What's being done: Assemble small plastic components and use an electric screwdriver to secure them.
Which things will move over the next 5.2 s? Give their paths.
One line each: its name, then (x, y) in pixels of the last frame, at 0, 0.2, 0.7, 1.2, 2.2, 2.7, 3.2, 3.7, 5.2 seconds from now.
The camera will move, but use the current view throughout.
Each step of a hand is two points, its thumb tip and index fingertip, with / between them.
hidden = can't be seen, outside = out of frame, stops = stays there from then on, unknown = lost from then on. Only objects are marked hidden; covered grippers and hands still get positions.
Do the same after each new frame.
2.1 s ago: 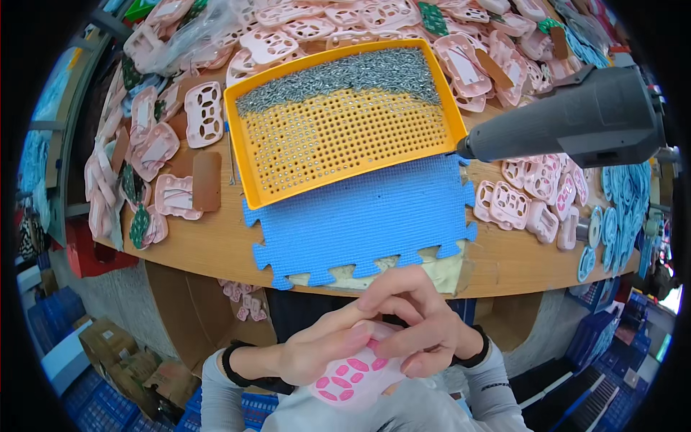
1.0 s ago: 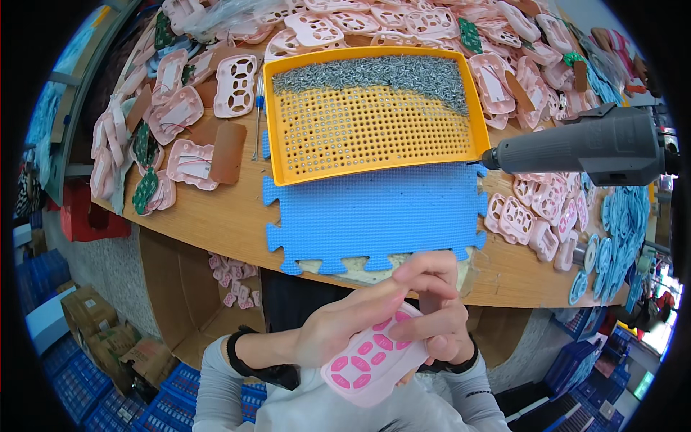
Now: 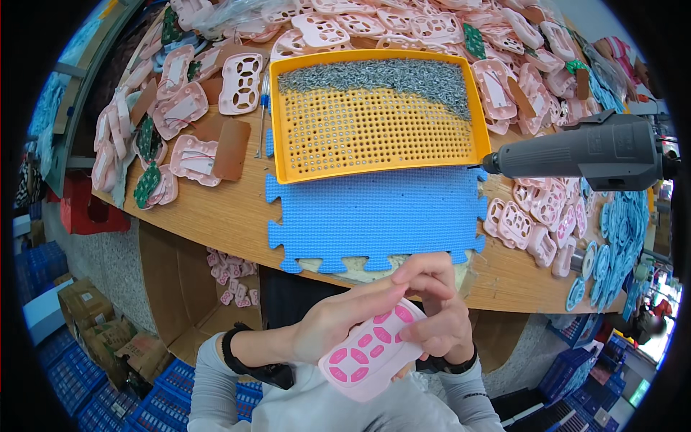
pink toy game controller: (373, 350) (373, 351) (379, 340) (397, 249) (382, 325) (377, 365) (378, 341) (375, 344) (386, 350)
left hand: (393, 288)/(428, 289) (393, 285)/(437, 292) (399, 272)/(438, 285) (373, 198)/(403, 199) (384, 359)/(412, 294) (375, 387)/(417, 330) (372, 318)/(426, 319) (383, 316)/(430, 326) (387, 380)/(439, 324)
right hand: (413, 354)/(393, 339) (411, 351)/(389, 331) (408, 322)/(379, 310) (391, 280)/(394, 259) (428, 325)/(382, 301) (406, 366)/(374, 328) (396, 341)/(397, 337) (397, 337)/(398, 340) (432, 359)/(411, 287)

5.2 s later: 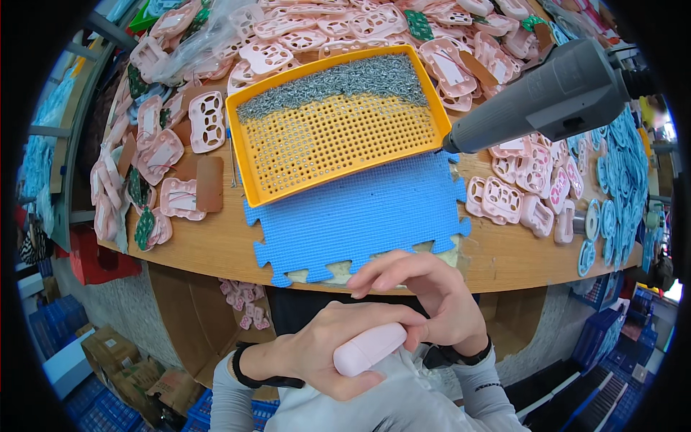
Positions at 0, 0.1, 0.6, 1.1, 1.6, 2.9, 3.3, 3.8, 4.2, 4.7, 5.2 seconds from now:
pink toy game controller: (369, 348) (370, 345) (362, 344) (366, 345) (387, 238) (371, 241) stops
grey electric screwdriver: (540, 102) (540, 102) (540, 102) (540, 102) (540, 102) (318, 113) (349, 111) (440, 184) (411, 199) (432, 182) (316, 123)
left hand: (376, 378)/(418, 316) (377, 373)/(413, 315) (361, 379)/(397, 334) (363, 378)/(398, 333) (396, 252)/(395, 182) (381, 270)/(401, 232) (388, 271)/(405, 234) (388, 270)/(401, 234) (389, 271)/(400, 240) (388, 258)/(392, 244) (386, 262)/(402, 228)
right hand: (410, 353)/(379, 284) (412, 359)/(379, 292) (389, 349)/(362, 304) (385, 353)/(369, 315) (546, 175)/(564, 137) (277, 143)/(293, 69) (285, 97)/(317, 46) (473, 269)/(370, 90) (371, 197)/(383, 148) (401, 243)/(378, 157) (241, 173)/(257, 79)

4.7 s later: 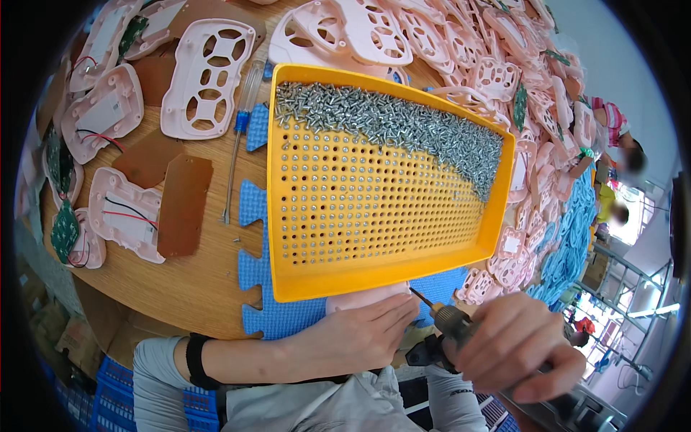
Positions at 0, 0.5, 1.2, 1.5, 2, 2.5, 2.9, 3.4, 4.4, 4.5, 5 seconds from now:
pink toy game controller: (367, 300) (370, 303) (373, 301) (374, 299) (373, 291) (366, 284) (368, 288) (365, 302) stops
grey electric screwdriver: (513, 365) (507, 338) (503, 395) (444, 413) (398, 398) (449, 422) (533, 411) (521, 359) (545, 350) (544, 351) (566, 364)
left hand: (387, 333)/(392, 319) (385, 338)/(407, 307) (388, 345)/(412, 314) (396, 338)/(414, 307) (405, 331)/(401, 322) (399, 331)/(393, 321) (376, 344)/(411, 337) unknown
right hand: (499, 423)/(528, 392) outside/(562, 340) outside outside outside outside/(403, 412) outside/(516, 421) (526, 394)/(520, 332) (548, 364)/(536, 286) (547, 365)/(535, 286) (577, 401)/(571, 332)

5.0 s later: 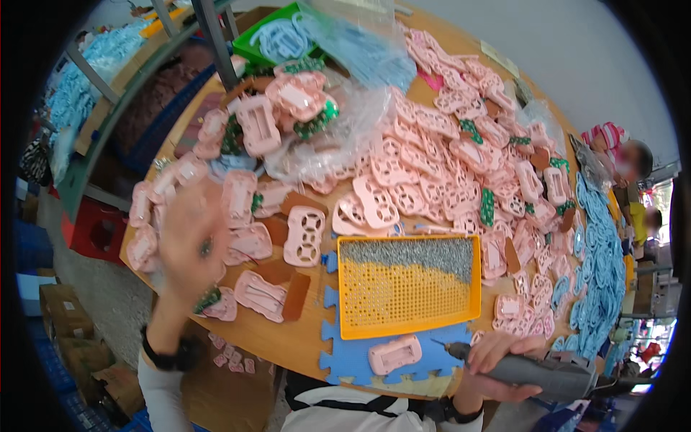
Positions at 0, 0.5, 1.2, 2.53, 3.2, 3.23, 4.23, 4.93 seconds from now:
grey electric screwdriver: (524, 368) (463, 357) (441, 352) (434, 394) (455, 402) (457, 401) (452, 366) (447, 365)
left hand: (225, 226)/(229, 203) (392, 371)/(414, 350) (390, 370)/(412, 350) (392, 380)/(418, 348) (394, 381)/(418, 350) (394, 382)/(418, 351) (395, 379)/(415, 350) (394, 376)/(411, 351)
right hand: (535, 392)/(516, 345) (457, 401)/(437, 327) (435, 409)/(422, 323) outside/(438, 383) (449, 403)/(445, 398) (452, 405)/(448, 400) (462, 418)/(443, 338) (449, 417)/(433, 339)

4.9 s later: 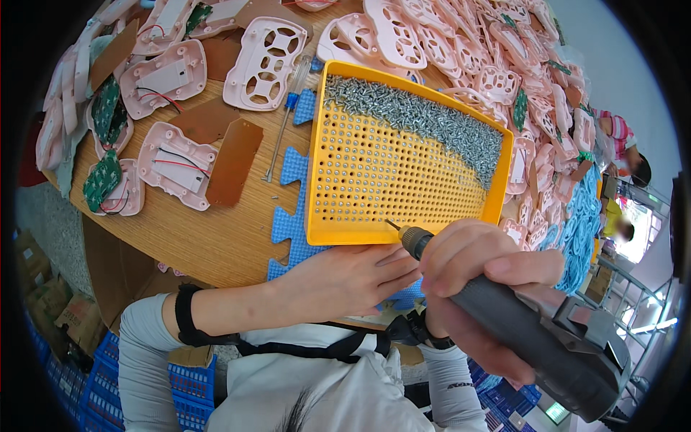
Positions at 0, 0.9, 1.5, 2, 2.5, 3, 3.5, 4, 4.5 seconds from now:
pink toy game controller: hidden (397, 265) (399, 255) (396, 258) (378, 287) (419, 320) stops
grey electric screwdriver: (518, 319) (463, 409) (437, 404) outside (548, 321) (577, 289) stops
left hand: (377, 302)/(406, 270) (361, 311)/(414, 268) (361, 303)/(419, 275) (361, 303)/(413, 276) (376, 269)/(383, 254) (425, 331)/(432, 292) (416, 341)/(432, 291) (399, 344)/(418, 286) (398, 346)/(420, 288)
right hand: (500, 403)/(516, 270) (439, 405)/(459, 379) (405, 395)/(415, 377) outside/(436, 400) (511, 300)/(542, 270) (439, 321)/(450, 284) (444, 317)/(451, 279) (444, 316)/(450, 274) (447, 317)/(454, 278)

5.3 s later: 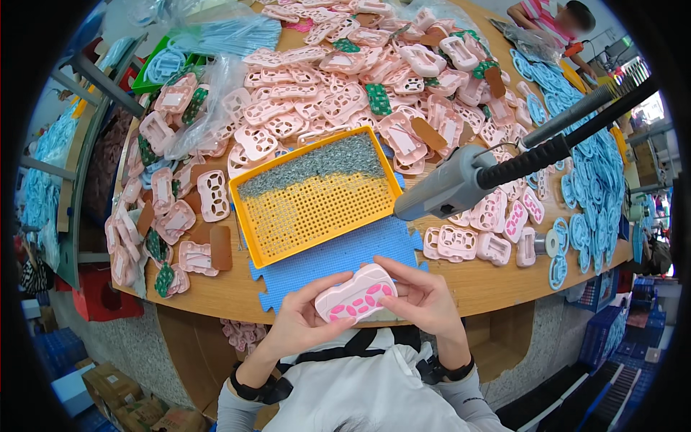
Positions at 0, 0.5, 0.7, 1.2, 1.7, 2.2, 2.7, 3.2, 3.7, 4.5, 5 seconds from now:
pink toy game controller: (355, 295) (353, 293) (353, 295) (356, 295) (354, 296) (351, 297) (344, 293) (303, 328) (230, 338) hidden hidden
pink shell with wired circuit board: (403, 138) (403, 138) (403, 138) (403, 138) (403, 138) (403, 138) (403, 138) (403, 138) (400, 136) (414, 265) (346, 268)
left hand: (351, 325)/(349, 274) (351, 311)/(347, 272) (351, 312)/(350, 276) (348, 310)/(351, 273) (344, 310)/(348, 275) (341, 311)/(343, 278) (345, 303)/(341, 273) (302, 334)/(300, 311) (231, 357)/(212, 335) (358, 323)/(363, 295) (339, 282)/(332, 253)
right hand: (382, 305)/(376, 255) (367, 303)/(368, 259) (370, 297)/(370, 259) (373, 291)/(371, 259) (372, 295)/(368, 259) (365, 299)/(363, 262) (349, 313)/(351, 258) (426, 277)/(416, 243) (402, 159)/(422, 132) (416, 285)/(438, 266) (406, 309)/(397, 291)

